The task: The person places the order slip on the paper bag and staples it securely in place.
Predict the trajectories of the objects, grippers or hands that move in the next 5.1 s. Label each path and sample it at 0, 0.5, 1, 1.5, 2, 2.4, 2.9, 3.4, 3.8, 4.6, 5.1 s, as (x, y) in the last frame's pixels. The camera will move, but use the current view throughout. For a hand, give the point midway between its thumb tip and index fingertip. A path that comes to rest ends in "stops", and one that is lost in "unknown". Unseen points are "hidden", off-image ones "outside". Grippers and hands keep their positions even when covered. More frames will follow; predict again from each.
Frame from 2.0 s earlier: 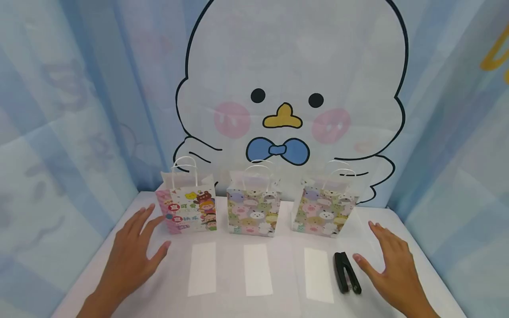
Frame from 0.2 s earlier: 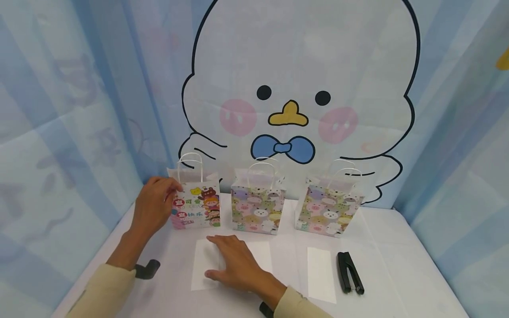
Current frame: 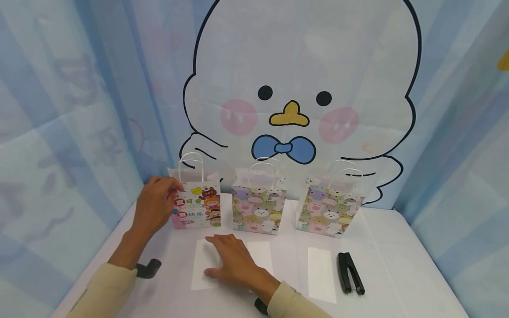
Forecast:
white paper order slip: (204, 264) (204, 264) (208, 260) (205, 239) (198, 217) (193, 212) (192, 211) (193, 210) (193, 209) (195, 202) (195, 201)
right hand: (208, 252) (208, 255) (212, 249) (206, 234) (199, 213) (197, 205) (197, 207) (195, 209) (196, 206) (246, 222) (301, 237)

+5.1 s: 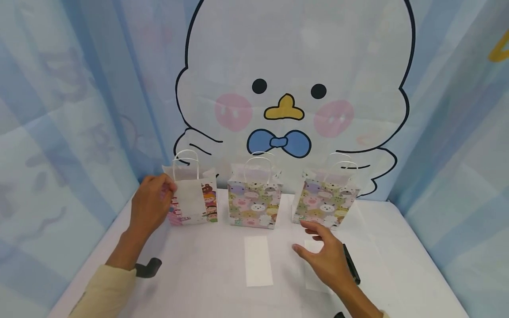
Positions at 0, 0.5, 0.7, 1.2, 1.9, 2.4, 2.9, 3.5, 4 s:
black stapler: (352, 265) (352, 265) (344, 262) (343, 260) (334, 254) (301, 241) (260, 230) (219, 209) (198, 185)
right hand: (297, 231) (330, 246) (334, 250) (337, 256) (330, 253) (297, 240) (258, 230) (219, 211) (198, 190)

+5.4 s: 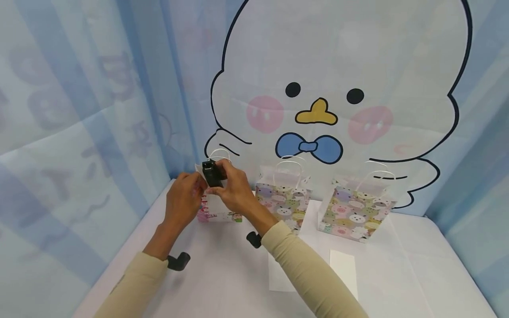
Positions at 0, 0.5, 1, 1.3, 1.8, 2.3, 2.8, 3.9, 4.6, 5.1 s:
black stapler: (212, 174) (212, 177) (233, 178) (260, 201) (307, 230) (347, 248) (372, 261) (381, 277) (387, 283) (387, 283)
left hand: (205, 187) (204, 187) (205, 187) (206, 187) (207, 186) (208, 182) (243, 183) (273, 187) stops
right hand: (212, 179) (211, 178) (228, 182) (256, 202) (301, 227) (338, 242) (364, 257) (367, 265) (309, 254) (285, 256)

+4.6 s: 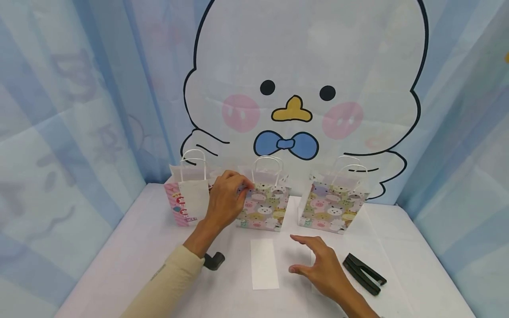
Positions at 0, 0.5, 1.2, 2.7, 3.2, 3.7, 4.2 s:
white paper order slip: (264, 263) (264, 263) (263, 264) (270, 221) (264, 214) (265, 204) (265, 204)
right hand: (291, 251) (267, 254) (264, 258) (272, 220) (270, 210) (291, 221) (330, 243)

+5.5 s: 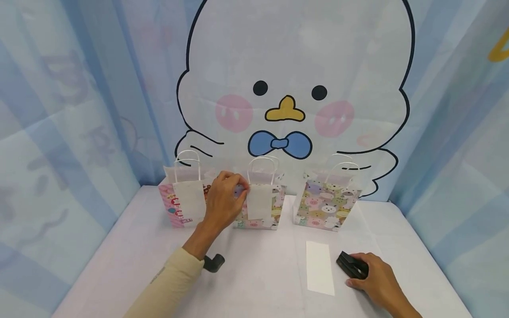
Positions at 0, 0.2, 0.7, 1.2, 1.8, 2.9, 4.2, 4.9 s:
black stapler: (352, 266) (348, 263) (324, 242) (295, 222) (276, 190) (257, 181) (301, 187) (344, 219)
right hand: (347, 266) (342, 263) (319, 240) (291, 220) (270, 193) (256, 186) (296, 191) (341, 219)

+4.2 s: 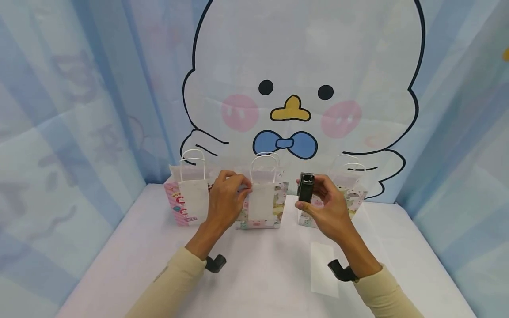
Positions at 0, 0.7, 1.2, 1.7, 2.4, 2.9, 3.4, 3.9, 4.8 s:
white paper order slip: (322, 269) (322, 269) (322, 269) (322, 269) (322, 269) (322, 269) (322, 269) (331, 269) (336, 263)
black stapler: (306, 188) (350, 220) (372, 245) (380, 266) (383, 278) (399, 286) stops
left hand: (252, 186) (261, 185) (302, 191) (331, 192) (329, 187) (330, 191) (327, 194) stops
right hand: (301, 192) (346, 221) (366, 242) (371, 263) (373, 275) (337, 261) (325, 265) (325, 265) (333, 255)

